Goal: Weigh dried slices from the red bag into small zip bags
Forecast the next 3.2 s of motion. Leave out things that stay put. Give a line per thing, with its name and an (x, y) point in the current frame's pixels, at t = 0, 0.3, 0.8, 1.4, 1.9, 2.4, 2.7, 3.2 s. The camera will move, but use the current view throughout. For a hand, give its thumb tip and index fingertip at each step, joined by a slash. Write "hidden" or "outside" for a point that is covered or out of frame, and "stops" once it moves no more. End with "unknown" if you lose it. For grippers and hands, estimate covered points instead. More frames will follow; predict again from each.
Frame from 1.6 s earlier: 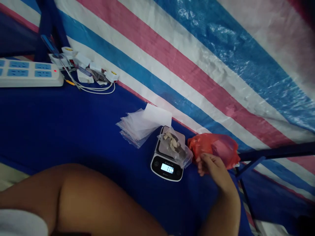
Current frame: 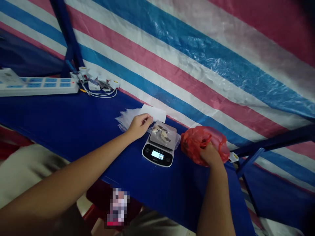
left hand: (152, 117)/(151, 123) (153, 118)/(150, 125) (152, 118)/(150, 125) (153, 118)/(150, 125) (157, 129)/(147, 136) (156, 138)/(145, 145) stops

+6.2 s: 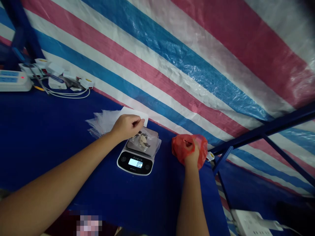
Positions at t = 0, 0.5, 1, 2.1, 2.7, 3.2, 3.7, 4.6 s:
red plastic bag: hidden (191, 150) (191, 148) (185, 153) stops
left hand: (143, 121)/(133, 128) (141, 117)/(132, 126) (191, 163)/(196, 158) (171, 164)/(171, 158) (172, 164)/(171, 157) (174, 167)/(178, 157) (175, 171)/(180, 166) (181, 174)/(183, 169)

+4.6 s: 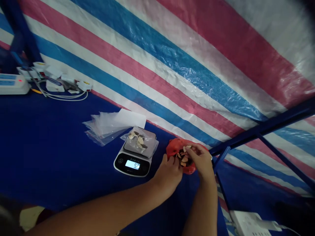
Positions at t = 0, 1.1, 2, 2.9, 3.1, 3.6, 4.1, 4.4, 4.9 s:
clear zip bag of dried slices: (139, 141) (139, 141) (139, 141) (139, 141) (139, 141) (139, 141) (148, 150) (131, 135) (86, 90)
small pale dried slice: (187, 148) (157, 146) hidden hidden hidden hidden hidden hidden hidden
left hand: (178, 175)/(181, 170) (120, 119)/(113, 125) (119, 117)/(116, 119) (122, 118)/(112, 124) (122, 118)/(119, 118) (124, 121)/(122, 117) (152, 162)/(160, 131) (144, 138)/(137, 116) (107, 72)/(80, 56)
right hand: (186, 148)/(186, 146) (157, 146)/(159, 147) unknown

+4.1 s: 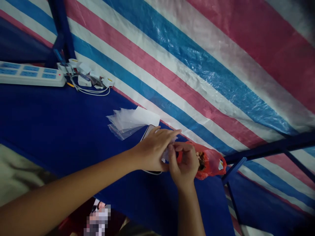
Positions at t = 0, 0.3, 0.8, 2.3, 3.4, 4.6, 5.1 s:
clear zip bag of dried slices: (167, 149) (155, 133) (111, 87) (116, 80) stops
clear zip bag: hidden hidden hidden hidden (171, 133) (173, 170) (168, 173)
large dried slice: hidden hidden hidden hidden (214, 144) (183, 158) (183, 160)
left hand: (170, 161)/(182, 133) (167, 137)/(161, 115) (132, 70)/(110, 54) unknown
right hand: (171, 148)/(175, 151) (180, 151)/(182, 149) (179, 142)/(179, 142) (198, 158)/(201, 155) (214, 146)/(219, 148) (188, 158)/(186, 154) (181, 159)/(182, 156)

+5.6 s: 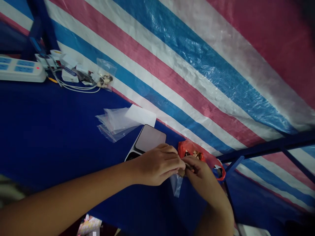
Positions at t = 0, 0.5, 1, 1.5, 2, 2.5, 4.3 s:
clear zip bag: (177, 182) (170, 186) (170, 187) (173, 183) (181, 167) (167, 168) (159, 177)
large dried slice: (182, 170) (183, 171) (180, 170) (177, 169) (180, 167) (163, 179) (158, 185)
left hand: (177, 169)/(184, 170) (179, 171)/(182, 174) (181, 171)/(182, 174) (181, 161)/(182, 163) (178, 178)/(175, 158) (176, 177)/(184, 168) (177, 182)/(187, 163)
right hand: (183, 169)/(175, 165) (182, 171)/(177, 165) (183, 173)/(177, 170) (183, 170)/(180, 162) (194, 161)/(190, 160) (183, 166)/(182, 166) (189, 155)/(185, 151)

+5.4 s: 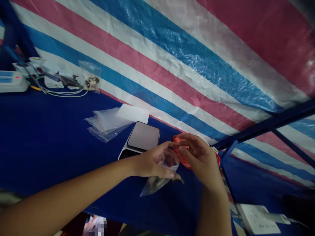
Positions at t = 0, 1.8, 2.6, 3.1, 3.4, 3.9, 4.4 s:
clear zip bag: (160, 174) (151, 138) (151, 138) (151, 138) (151, 138) (151, 139) (148, 138)
left hand: (175, 176)/(180, 148) (126, 114)/(126, 116) (128, 117)/(128, 118) (130, 117)/(129, 120) (131, 117)/(129, 121) (128, 133)/(137, 121) (130, 124)/(134, 118)

